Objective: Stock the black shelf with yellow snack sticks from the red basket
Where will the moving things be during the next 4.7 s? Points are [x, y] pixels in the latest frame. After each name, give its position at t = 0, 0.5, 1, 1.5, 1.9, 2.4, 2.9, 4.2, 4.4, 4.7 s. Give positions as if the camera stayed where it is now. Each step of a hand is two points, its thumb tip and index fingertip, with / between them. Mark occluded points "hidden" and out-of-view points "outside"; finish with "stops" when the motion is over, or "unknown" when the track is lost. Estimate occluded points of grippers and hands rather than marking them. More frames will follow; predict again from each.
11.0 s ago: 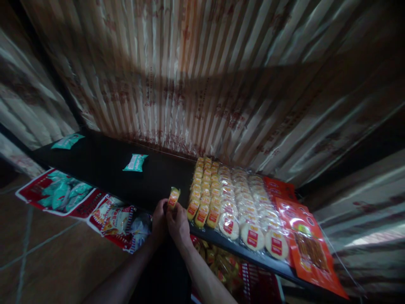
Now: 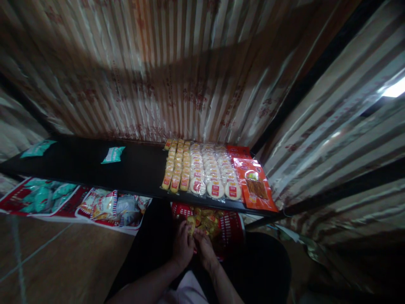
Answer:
yellow wrapped snack stick: [191, 226] [191, 226] [190, 226] [189, 230] [190, 227] [190, 224] [194, 220] [199, 218] stops
left hand: [189, 236]/[192, 227] [190, 238]/[191, 227] [188, 230]/[190, 227] [183, 230]/[187, 226] [187, 225]/[187, 226] [192, 221]/[191, 224] [195, 222]/[191, 220] [197, 220]/[196, 220] stops
right hand: [193, 233]/[193, 231] [193, 232]/[193, 231] [193, 229]/[193, 230] [195, 227]/[198, 223] [196, 229]/[196, 231] [195, 219]/[195, 226] [196, 220]/[196, 227] unknown

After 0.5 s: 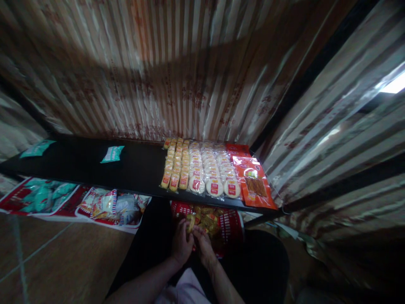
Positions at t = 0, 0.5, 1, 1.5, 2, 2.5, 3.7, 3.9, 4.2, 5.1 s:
yellow wrapped snack stick: [190, 224] [189, 225] [189, 228] [190, 226] [190, 222] [193, 218] [199, 216] [199, 218] [200, 215] [195, 201]
left hand: [189, 236]/[191, 225] [187, 228]/[189, 225] [182, 228]/[186, 225] [187, 223]/[186, 224] [191, 219]/[190, 222] [194, 220]/[190, 218] [196, 218]/[196, 218] [198, 220]/[196, 218] [198, 219]/[196, 217] [191, 208]/[191, 205]
right hand: [192, 230]/[192, 229] [192, 227]/[192, 228] [195, 226]/[197, 221] [195, 227]/[196, 229] [194, 218]/[195, 224] [195, 218]/[195, 225] unknown

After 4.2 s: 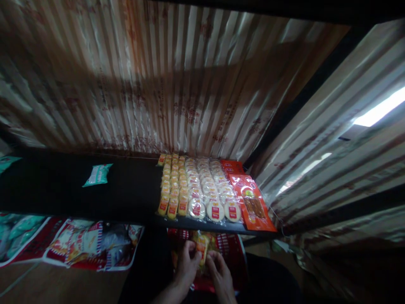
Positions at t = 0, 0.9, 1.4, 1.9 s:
yellow wrapped snack stick: [202, 248] [197, 234] [173, 217] [148, 195]
left hand: [200, 254]/[198, 250] [193, 243]/[192, 238] [172, 223]/[171, 220] [147, 199]/[146, 199]
right hand: [208, 256]/[207, 259] [200, 246]/[201, 245] [176, 226]/[176, 226] [152, 206]/[149, 198]

